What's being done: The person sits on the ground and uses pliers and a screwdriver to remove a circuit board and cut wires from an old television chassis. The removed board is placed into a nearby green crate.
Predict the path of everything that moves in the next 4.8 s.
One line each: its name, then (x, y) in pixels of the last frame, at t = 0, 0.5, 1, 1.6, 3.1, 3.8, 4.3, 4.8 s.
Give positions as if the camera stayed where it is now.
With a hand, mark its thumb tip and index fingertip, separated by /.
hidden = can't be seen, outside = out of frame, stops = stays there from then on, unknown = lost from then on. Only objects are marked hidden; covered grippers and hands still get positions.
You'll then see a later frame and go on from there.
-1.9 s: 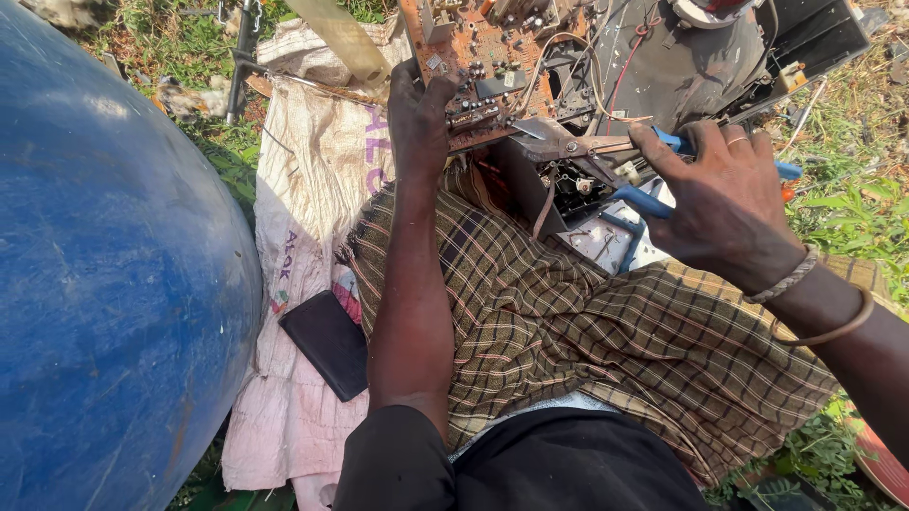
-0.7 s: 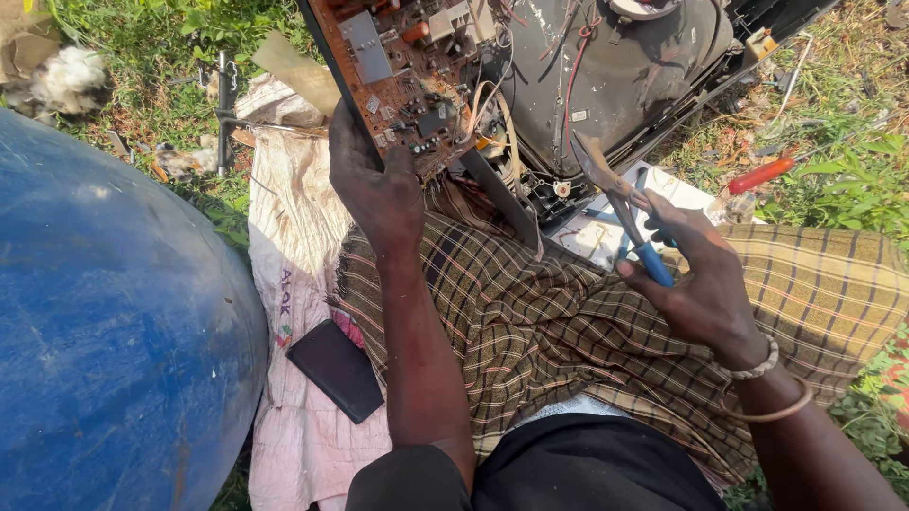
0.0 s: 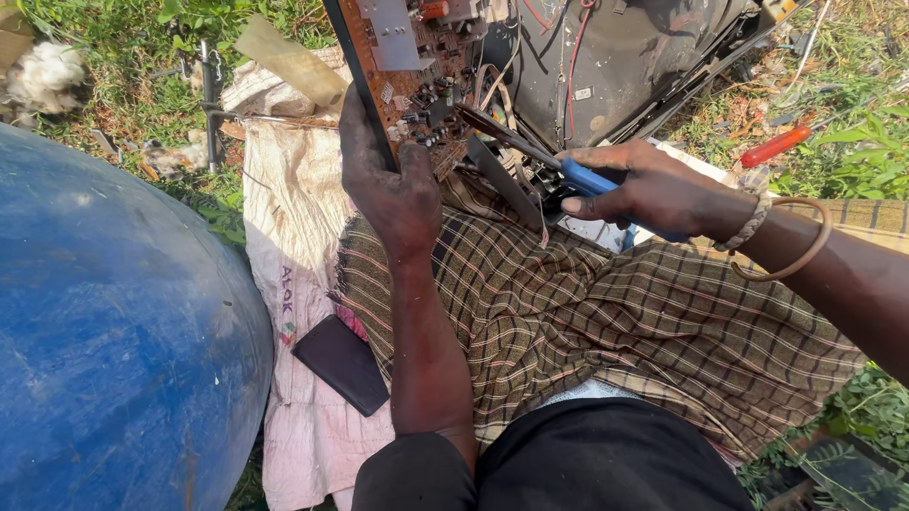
brown circuit board: (412, 50) (374, 55) (369, 40) (409, 30) (440, 180) (476, 180) (477, 180) (454, 173)
blue-handled cutting pliers: (557, 163) (653, 101) (558, 24) (583, 42) (486, 71) outside (445, 5) (543, 116)
left hand: (408, 148)/(357, 84) (365, 147)/(323, 86) (382, 143)/(333, 84) (397, 149)/(353, 79) (432, 276)/(393, 234) (466, 288)/(435, 239) (465, 286)/(433, 241) (445, 272)/(412, 234)
right hand: (572, 213)/(570, 187) (641, 151)/(643, 145) (620, 93)/outside (609, 106)/(625, 21) (528, 136)/(519, 32) outside outside unknown

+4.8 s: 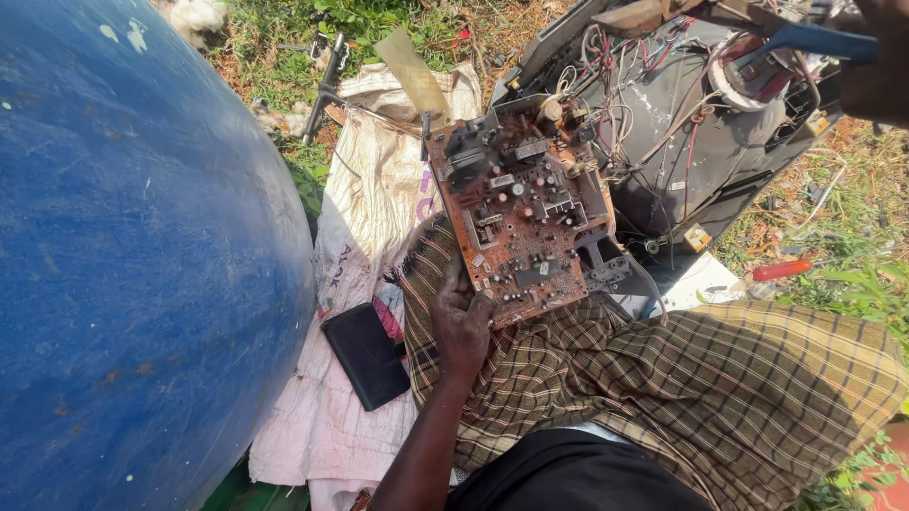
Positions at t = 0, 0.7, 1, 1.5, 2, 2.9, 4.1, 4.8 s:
brown circuit board: (518, 210) (482, 212) (488, 221) (481, 223) (475, 219) (460, 208) (440, 250) (442, 268)
blue-handled cutting pliers: (636, 186) (669, 287) (624, 195) (610, 183) (587, 166) (660, 178) (602, 215) (608, 213)
left hand: (487, 293)/(462, 253) (470, 319)/(417, 253) (482, 326)/(421, 261) (479, 328)/(422, 263) (473, 329)/(412, 262) (417, 309)/(379, 233) (399, 358)/(364, 282) (394, 389)/(363, 303)

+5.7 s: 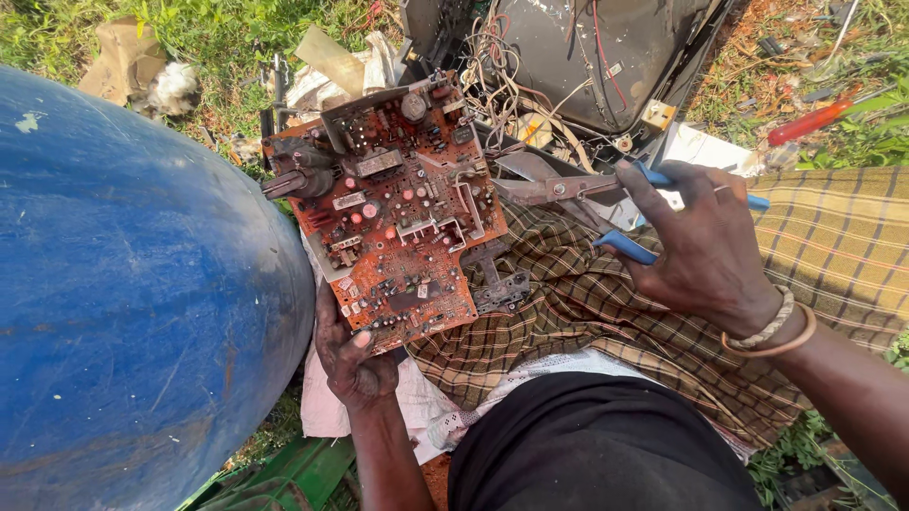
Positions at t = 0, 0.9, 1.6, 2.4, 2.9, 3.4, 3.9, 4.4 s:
brown circuit board: (392, 216) (386, 216) (393, 221) (333, 338) outside outside outside outside
blue-handled cutting pliers: (596, 199) (577, 253) (600, 225) (581, 227) (582, 221) (580, 224) (590, 219) (595, 214)
left hand: (365, 340)/(336, 265) (359, 347)/(326, 275) (352, 351)/(333, 270) outside/(244, 440) outside outside outside outside
right hand: (609, 254)/(619, 171) (582, 302)/(576, 249) (593, 279)/(597, 228) (600, 250)/(594, 252) (606, 231)/(601, 234) (608, 239)/(611, 241) (618, 229)/(626, 232) (632, 223)/(645, 228)

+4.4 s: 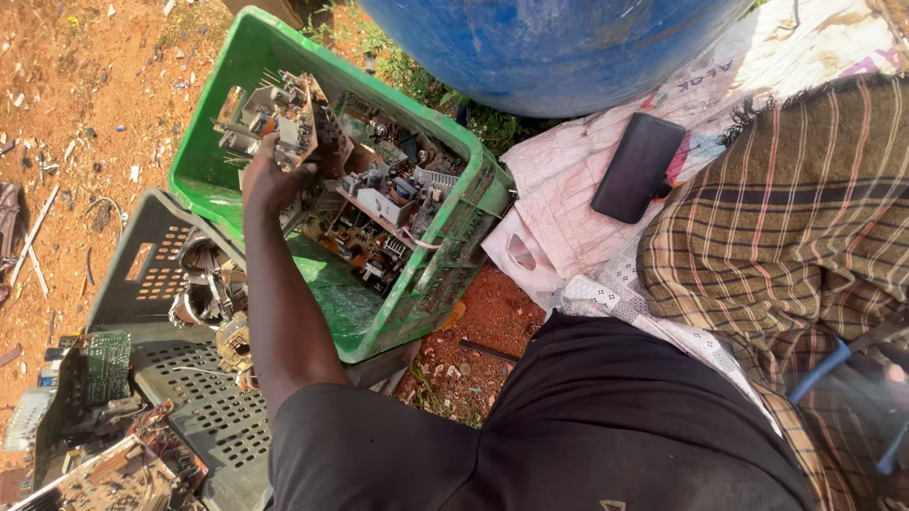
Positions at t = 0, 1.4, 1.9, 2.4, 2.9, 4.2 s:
blue-handled cutting pliers: (859, 348) outside outside outside outside outside
left hand: (317, 174)/(280, 146) outside outside outside outside outside
right hand: (883, 392)/(877, 407) outside outside outside outside outside

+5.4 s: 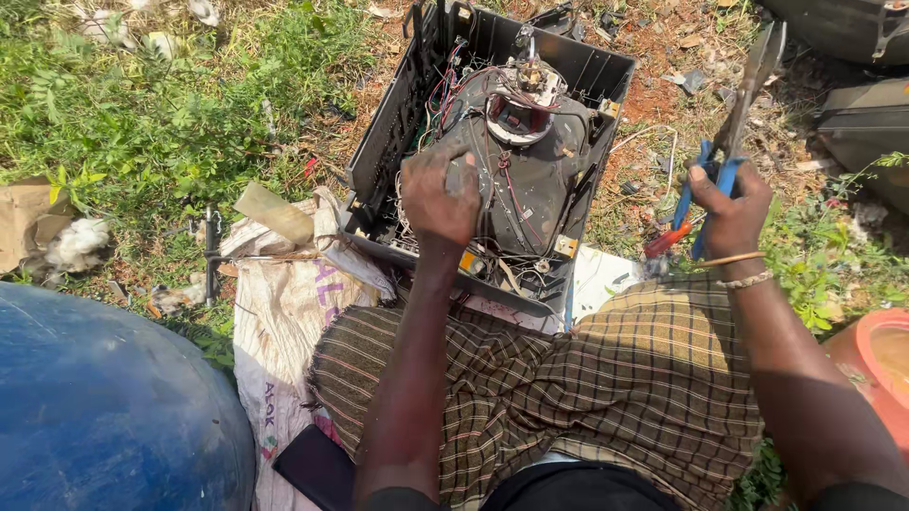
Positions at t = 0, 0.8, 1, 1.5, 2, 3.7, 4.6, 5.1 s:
blue-handled cutting pliers: (727, 142) (681, 184) (683, 199) (672, 200) (681, 215) (629, 176) (642, 178) (636, 181)
small picture tube neck piece: (525, 40) (516, 47) (562, 128) hidden hidden hidden hidden hidden
left hand: (470, 161)/(463, 146) (481, 62)/(451, 52) (546, 116)/(525, 110) outside (486, 165)/(467, 119) unknown
right hand: (691, 170)/(700, 163) (672, 189)/(654, 188) (672, 198)/(654, 199) (649, 198)/(638, 208) (685, 205)/(664, 216) (601, 225)/(656, 182) (608, 220)/(651, 186) (603, 222)/(646, 187)

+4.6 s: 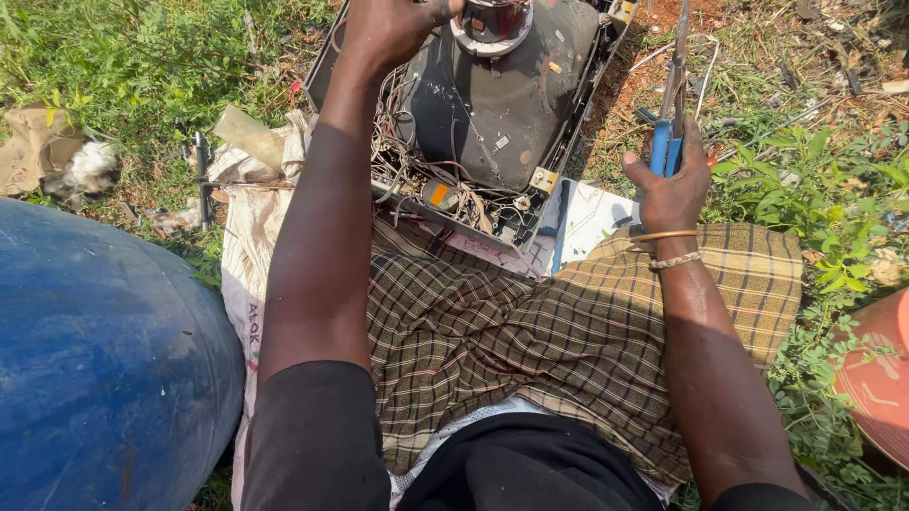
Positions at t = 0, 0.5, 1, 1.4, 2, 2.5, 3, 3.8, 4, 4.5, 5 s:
blue-handled cutting pliers: (672, 106) (664, 109) (654, 100) (622, 77) (600, 59) (610, 86) (577, 76) (689, 75) (667, 83) (664, 84) (660, 87)
bundle of red and grey wires: hidden hidden hidden (567, 97) (597, 92) (536, 142) (567, 135) (417, 153) (430, 150) (386, 114) (431, 158)
right hand: (624, 157)/(683, 116) (617, 160)/(677, 118) (608, 162)/(679, 114) (603, 138)/(672, 64) (599, 98)/(633, 48) (602, 143)/(660, 72) (572, 123)/(627, 62) (638, 126)/(718, 67) (623, 135)/(697, 74) (618, 134)/(691, 78) (614, 132)/(684, 78)

